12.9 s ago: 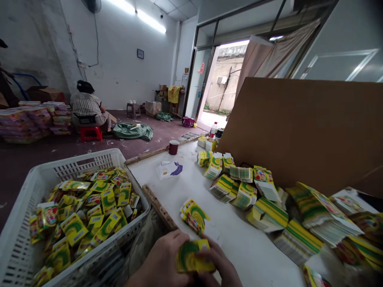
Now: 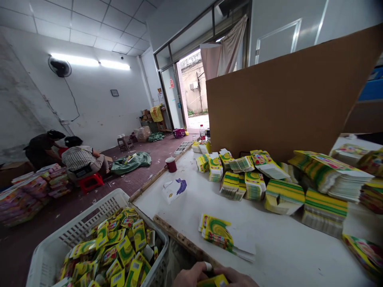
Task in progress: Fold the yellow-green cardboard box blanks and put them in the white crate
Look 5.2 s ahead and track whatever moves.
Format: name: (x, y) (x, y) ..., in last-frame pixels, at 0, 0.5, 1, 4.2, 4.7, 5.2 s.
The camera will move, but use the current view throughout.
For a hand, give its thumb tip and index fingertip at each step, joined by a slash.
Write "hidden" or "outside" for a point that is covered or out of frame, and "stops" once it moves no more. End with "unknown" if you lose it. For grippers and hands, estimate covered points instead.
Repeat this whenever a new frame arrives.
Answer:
yellow-green cardboard box: hidden (208, 283) (134, 239) hidden hidden hidden
yellow-green cardboard box: (219, 232) (219, 232) (217, 232) (213, 267) (207, 284) outside

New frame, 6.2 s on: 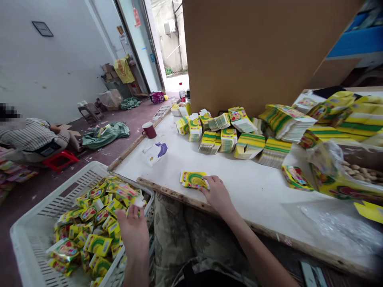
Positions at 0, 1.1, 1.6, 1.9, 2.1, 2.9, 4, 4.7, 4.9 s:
yellow-green cardboard box: (195, 180) (168, 207) (176, 208) (180, 201) (182, 212) (183, 218) (190, 210) hidden hidden
yellow-green cardboard box: hidden (195, 181) (195, 181) (195, 181) (195, 181) (195, 181) (195, 181) (192, 182) (168, 216)
left hand: (135, 204)/(143, 202) (166, 206)/(176, 196) unknown
right hand: (201, 191)/(200, 182) (183, 231)/(186, 223) (179, 225)/(183, 210) (197, 205)/(194, 206) (196, 217)/(188, 217) (191, 222)/(182, 201) (195, 214)/(193, 193) (200, 195)/(203, 190) (185, 231)/(190, 225)

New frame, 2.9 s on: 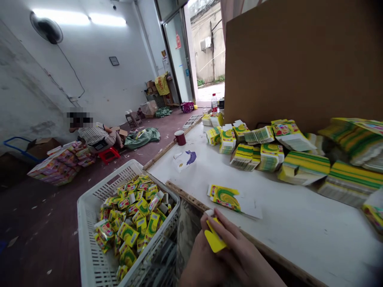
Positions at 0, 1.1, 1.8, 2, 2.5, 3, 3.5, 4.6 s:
yellow-green cardboard box: (214, 235) (220, 229) hidden hidden hidden hidden hidden hidden
yellow-green cardboard box: (227, 199) (227, 199) (223, 197) (199, 228) (209, 219) (222, 231) (226, 235) (171, 200)
right hand: (222, 243)/(212, 216) (225, 234)/(224, 210) (232, 215)/(235, 210) (214, 250)/(221, 246) (221, 230)/(222, 228) (228, 234)/(224, 209) (224, 238)/(215, 209) (229, 214)/(229, 196)

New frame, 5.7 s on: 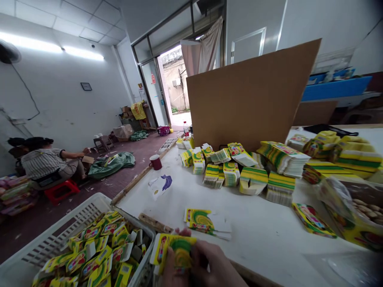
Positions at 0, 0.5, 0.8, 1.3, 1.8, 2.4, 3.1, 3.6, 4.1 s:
yellow-green cardboard box: (175, 252) (167, 254) (182, 240) (194, 252) (207, 256) (203, 261) (192, 269) (192, 260) (195, 260)
right hand: (197, 267)/(202, 263) (180, 269)/(182, 264) (190, 258)/(191, 255) (199, 266)/(188, 252) (217, 248)/(193, 243) (199, 260)/(188, 235) outside/(185, 274) (197, 284)/(189, 272) (198, 280)/(194, 243)

